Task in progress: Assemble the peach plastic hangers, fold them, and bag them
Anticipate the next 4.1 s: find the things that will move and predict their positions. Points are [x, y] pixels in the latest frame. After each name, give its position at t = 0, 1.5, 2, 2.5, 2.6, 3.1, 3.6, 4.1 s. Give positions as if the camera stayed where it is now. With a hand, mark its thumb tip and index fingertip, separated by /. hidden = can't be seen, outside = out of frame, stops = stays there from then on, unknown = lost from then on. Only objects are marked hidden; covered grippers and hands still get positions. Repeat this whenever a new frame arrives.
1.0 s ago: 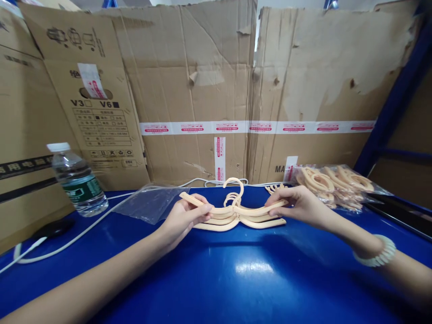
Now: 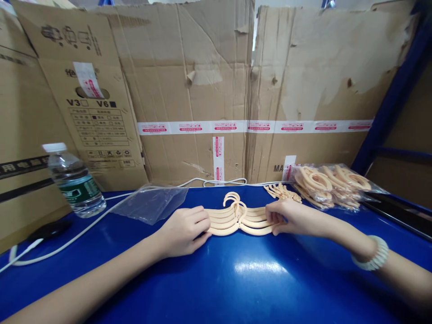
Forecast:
bunch of peach plastic hangers: [238, 215] [231, 197] stops
left hand: [210, 231]/[206, 237] [231, 229]/[221, 204] [234, 211]/[219, 189] [230, 210]/[217, 194] [228, 212]/[216, 194] [219, 230]/[212, 205] [213, 228]/[215, 208] [211, 227]/[215, 211]
right hand: [275, 231]/[272, 227] [263, 311]/outside unknown

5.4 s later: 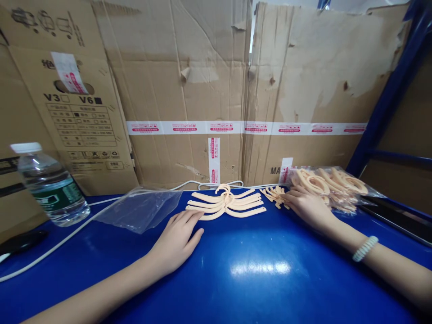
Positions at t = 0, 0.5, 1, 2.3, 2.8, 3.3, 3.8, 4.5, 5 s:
peach plastic hanger: [225, 210] [224, 211] [225, 208] [224, 216] [225, 217] [221, 204] [232, 232] [225, 227] [221, 222]
small peach hanger extension arm: hidden [297, 181] [265, 194] [278, 207] [283, 205] [296, 202] [297, 239] [288, 232] [281, 228]
left hand: [201, 227]/[205, 214] [200, 223]/[207, 220] [197, 224]/[209, 220] [198, 225]/[208, 226] [199, 226]/[209, 228] [201, 225]/[211, 224] [205, 244]/[211, 248] [197, 235]/[194, 243] [193, 232]/[191, 239]
right hand: [285, 200]/[282, 203] [294, 184]/[293, 185] [276, 206]/[275, 204] [268, 218]/[275, 223] [267, 220]/[275, 223] [275, 205]/[272, 204] [296, 234]/[292, 228] [288, 232]/[294, 230] [282, 227]/[289, 227]

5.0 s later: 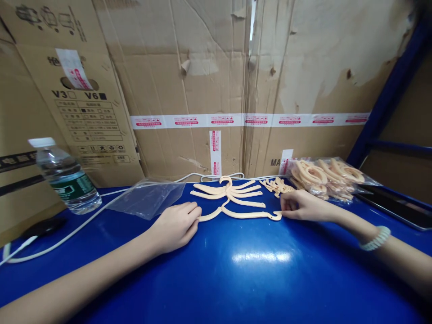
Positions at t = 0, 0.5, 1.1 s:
left hand: [197, 218]/[195, 224] [198, 221]/[204, 222] [200, 226]/[210, 229]
right hand: [280, 213]/[286, 214] [273, 204]/[270, 205] [269, 206]/[260, 206]

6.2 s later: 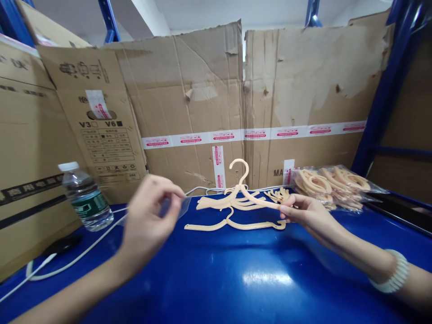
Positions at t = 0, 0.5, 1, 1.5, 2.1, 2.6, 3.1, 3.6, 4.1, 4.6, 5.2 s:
peach plastic hanger: [240, 187] [226, 211] [226, 209] [226, 211] [225, 212] [226, 211] [227, 215] [229, 221] [229, 222] [230, 217] [226, 210]
small peach hanger extension arm: hidden hidden hidden hidden [301, 183] [268, 198] [286, 205] [280, 208] [281, 209] [285, 206] [294, 196]
left hand: [182, 194]/[183, 194] [206, 235]/[217, 228] [206, 230]/[215, 230] [206, 231]/[215, 230] [205, 231]/[214, 232] [205, 230]/[214, 230] [205, 232]/[214, 230] [204, 233]/[215, 230] [204, 234]/[215, 232] [204, 235]/[214, 233] [201, 229]/[206, 230]
right hand: [279, 208]/[286, 211] [267, 222]/[277, 228] [289, 203]/[279, 200] [286, 201]/[281, 202] [295, 185]/[297, 191] [280, 206]/[283, 205] [274, 213]/[276, 216] [273, 222]/[281, 226] [273, 224]/[281, 227] [271, 224]/[280, 225] [285, 200]/[283, 202]

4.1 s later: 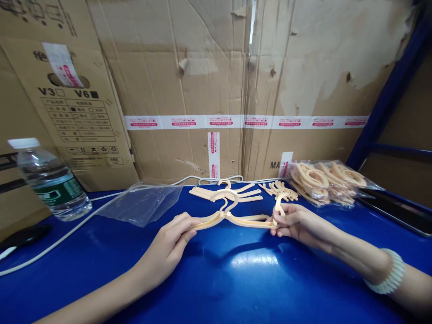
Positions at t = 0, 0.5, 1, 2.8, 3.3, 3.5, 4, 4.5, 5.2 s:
peach plastic hanger: [223, 215] [223, 215] [223, 215] [223, 215] [223, 215] [223, 215] [223, 215] [221, 224] [222, 221]
peach plastic hanger: [223, 214] [224, 210] [220, 202] [221, 214] stops
small peach hanger extension arm: [279, 202] [284, 199] [295, 189] [285, 215] stops
left hand: [195, 227]/[207, 224] [195, 228]/[207, 226] [192, 222]/[197, 223] [191, 226]/[200, 223] [191, 226]/[201, 225] [191, 226]/[201, 224] [192, 227]/[202, 222] [194, 229]/[204, 225] [192, 230]/[202, 226]
right hand: [271, 218]/[278, 220] [269, 218]/[277, 218] [286, 193]/[282, 195] unknown

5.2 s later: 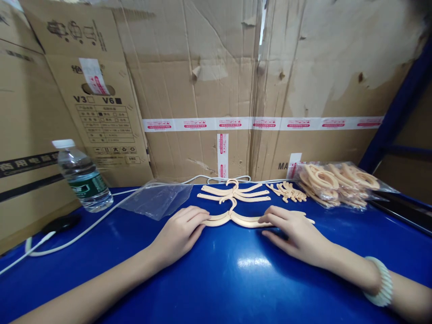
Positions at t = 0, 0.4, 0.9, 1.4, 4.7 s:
right hand: [267, 229]/[260, 227] [265, 244]/[257, 247] [265, 244]/[257, 248] [265, 245]/[257, 248] [261, 200]/[258, 199]

